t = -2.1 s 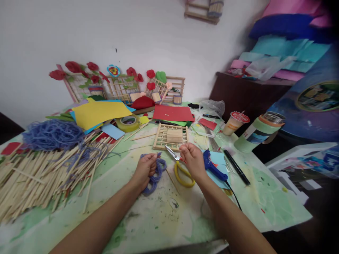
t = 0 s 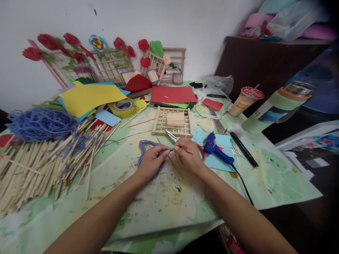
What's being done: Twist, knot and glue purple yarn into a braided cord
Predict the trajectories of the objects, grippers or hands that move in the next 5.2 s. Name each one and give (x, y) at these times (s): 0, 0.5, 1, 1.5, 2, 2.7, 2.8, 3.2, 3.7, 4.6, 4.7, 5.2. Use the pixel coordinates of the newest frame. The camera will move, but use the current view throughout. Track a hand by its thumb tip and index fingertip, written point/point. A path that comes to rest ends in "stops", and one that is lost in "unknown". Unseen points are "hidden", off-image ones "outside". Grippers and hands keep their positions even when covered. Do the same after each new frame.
bundle of purple yarn strands: (158, 169) (159, 167) (160, 170) (160, 169) (160, 169) (160, 169) (161, 168) (146, 145) (160, 167) (159, 168) (159, 169) (145, 144)
right hand: (175, 146)/(178, 153) (179, 140)/(176, 144) (171, 148)/(168, 150) (174, 147)/(173, 150) (173, 146)/(173, 153) (169, 151)/(169, 153) (171, 150)/(174, 157) (178, 143)/(178, 157) (168, 153)/(167, 145) (176, 142)/(175, 145) (171, 148)/(168, 144) (171, 149)/(176, 159)

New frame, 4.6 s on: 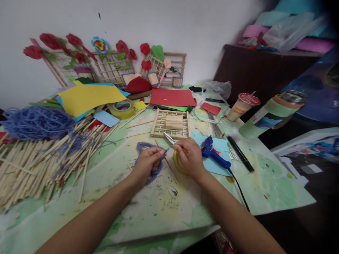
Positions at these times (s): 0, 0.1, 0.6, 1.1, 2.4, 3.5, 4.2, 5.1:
bundle of purple yarn strands: (156, 170) (156, 171) (143, 146) (155, 171) (157, 171) (131, 190) (113, 163) hidden
left hand: (166, 151)/(165, 156) (167, 151)/(164, 156) (169, 158)/(171, 159) (167, 153)/(167, 157) (167, 152)/(167, 156) (120, 158)/(131, 147) (171, 154)/(173, 156) unknown
right hand: (174, 145)/(173, 147) (169, 150)/(166, 146) (169, 151)/(174, 162) (182, 141)/(180, 148) (171, 149)/(171, 150) (179, 141)/(177, 145) (166, 154)/(166, 157) (183, 144)/(152, 146)

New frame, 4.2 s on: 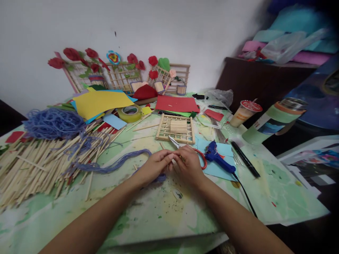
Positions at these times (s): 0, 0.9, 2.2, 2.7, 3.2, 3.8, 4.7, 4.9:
bundle of purple yarn strands: (122, 161) hidden (120, 165) stops
right hand: (172, 154)/(171, 158) (188, 145)/(159, 146) unknown

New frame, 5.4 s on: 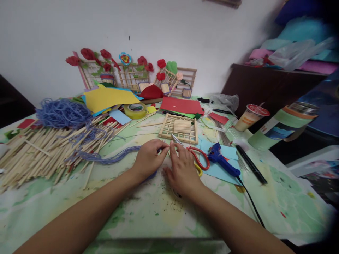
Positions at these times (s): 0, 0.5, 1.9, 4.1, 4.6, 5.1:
left hand: (168, 148)/(170, 149) (163, 143)/(164, 144) (165, 143)/(166, 144) unknown

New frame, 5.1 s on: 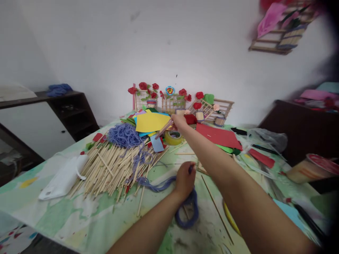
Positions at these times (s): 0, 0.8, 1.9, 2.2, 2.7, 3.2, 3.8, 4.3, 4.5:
black smartphone: hidden (206, 165) (203, 173) (203, 174) (206, 178) (207, 178) (200, 172) stops
left hand: (196, 168)/(197, 166) (196, 164)/(205, 165) (195, 167)/(212, 173) (194, 166)/(212, 172) (197, 168)/(218, 177) (198, 169)/(218, 178) (193, 165)/(210, 167) (193, 165)/(210, 169) (192, 165)/(209, 166)

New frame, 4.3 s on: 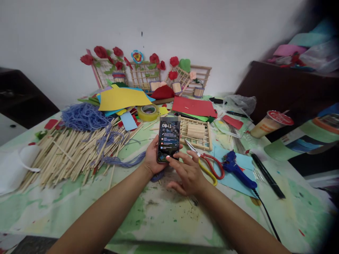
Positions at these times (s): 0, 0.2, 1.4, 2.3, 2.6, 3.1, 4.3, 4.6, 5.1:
black smartphone: (168, 142) (169, 142) (173, 145) (162, 137) (121, 119) (116, 121) stops
left hand: (161, 135)/(179, 136) (160, 135)/(178, 135) (164, 138)/(181, 141) (153, 133)/(163, 132) (112, 120)/(121, 114) (105, 110)/(104, 106) (188, 160)/(191, 159) (187, 160)/(190, 160) (186, 161)/(187, 161)
right hand: (166, 187)/(166, 160) (166, 186)/(165, 160) (181, 161)/(184, 144) (190, 147)/(189, 148) (190, 147)/(189, 149) (187, 150)/(188, 150) (191, 151)/(188, 169) (189, 152)/(184, 163) (187, 153)/(183, 164)

